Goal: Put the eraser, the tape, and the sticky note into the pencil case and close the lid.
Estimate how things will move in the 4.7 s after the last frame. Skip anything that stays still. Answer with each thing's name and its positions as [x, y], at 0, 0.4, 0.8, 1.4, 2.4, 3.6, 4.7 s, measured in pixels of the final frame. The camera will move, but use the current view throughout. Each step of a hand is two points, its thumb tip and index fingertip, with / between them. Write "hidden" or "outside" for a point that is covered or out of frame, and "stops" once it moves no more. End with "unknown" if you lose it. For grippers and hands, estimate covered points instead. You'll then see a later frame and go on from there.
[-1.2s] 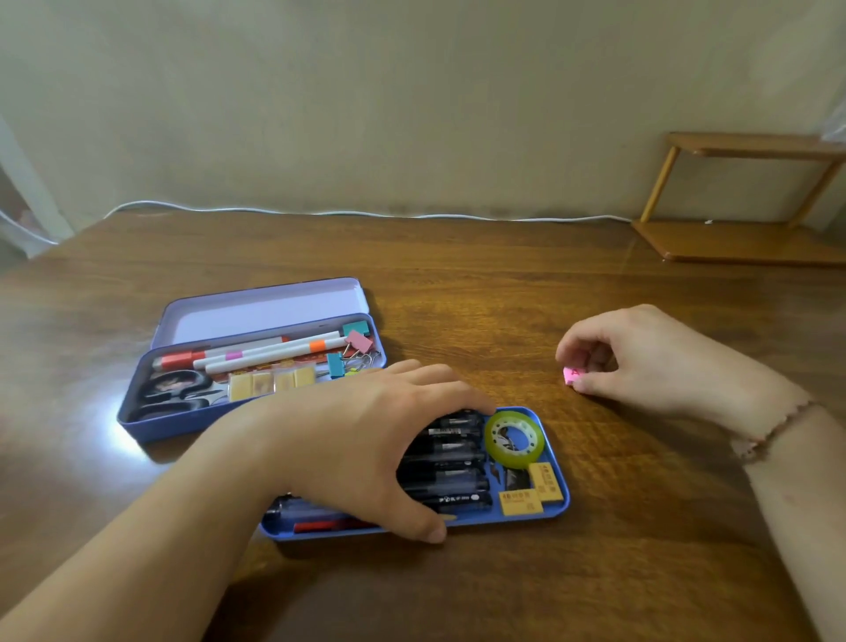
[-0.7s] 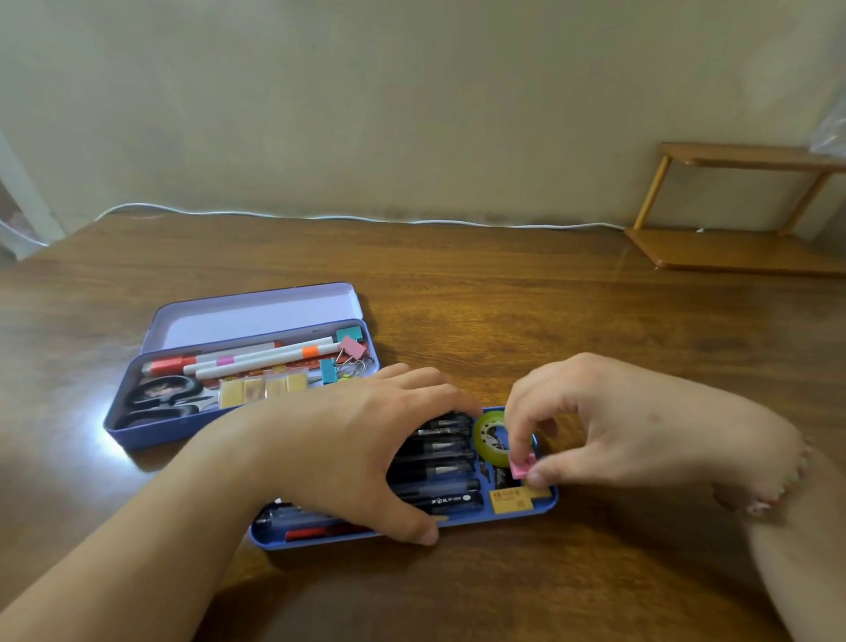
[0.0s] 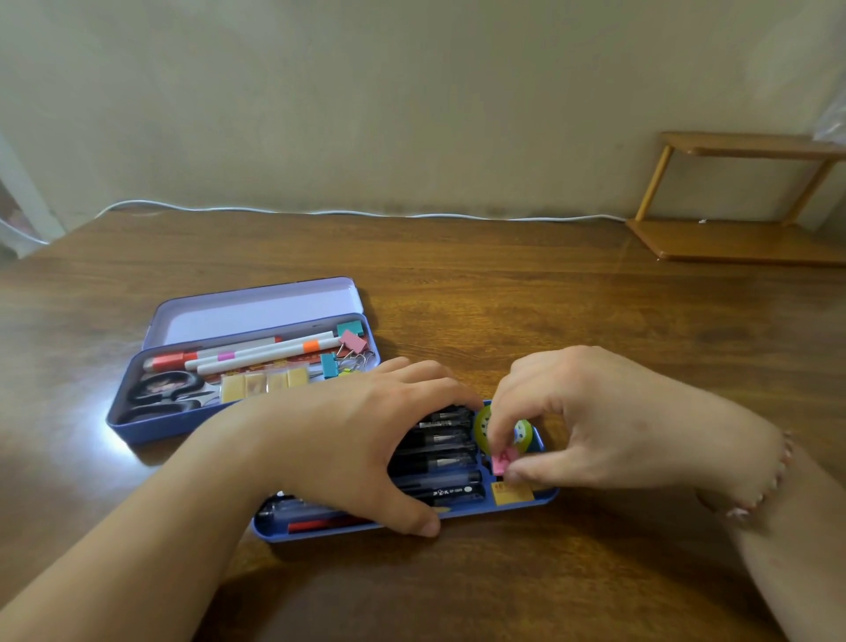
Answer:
small pink block marked A: [502, 462] [500, 471] [498, 470] [502, 471] [337, 362] [325, 356] hidden
blue inner tray of pens and stationery: [412, 473] [412, 473] [412, 473] [412, 473] [246, 372] [250, 366] hidden
left hand: [454, 532]/[505, 397] [454, 531]/[503, 396] [453, 530]/[502, 399] [414, 545]/[466, 355] [139, 444]/[148, 311] [120, 346]/[125, 311] [178, 412]/[160, 392]
right hand: [498, 479]/[488, 461] [499, 465]/[480, 464] [491, 455]/[466, 458] [544, 534]/[475, 387] [354, 395]/[324, 291] [315, 314]/[334, 244] [355, 350]/[351, 347]

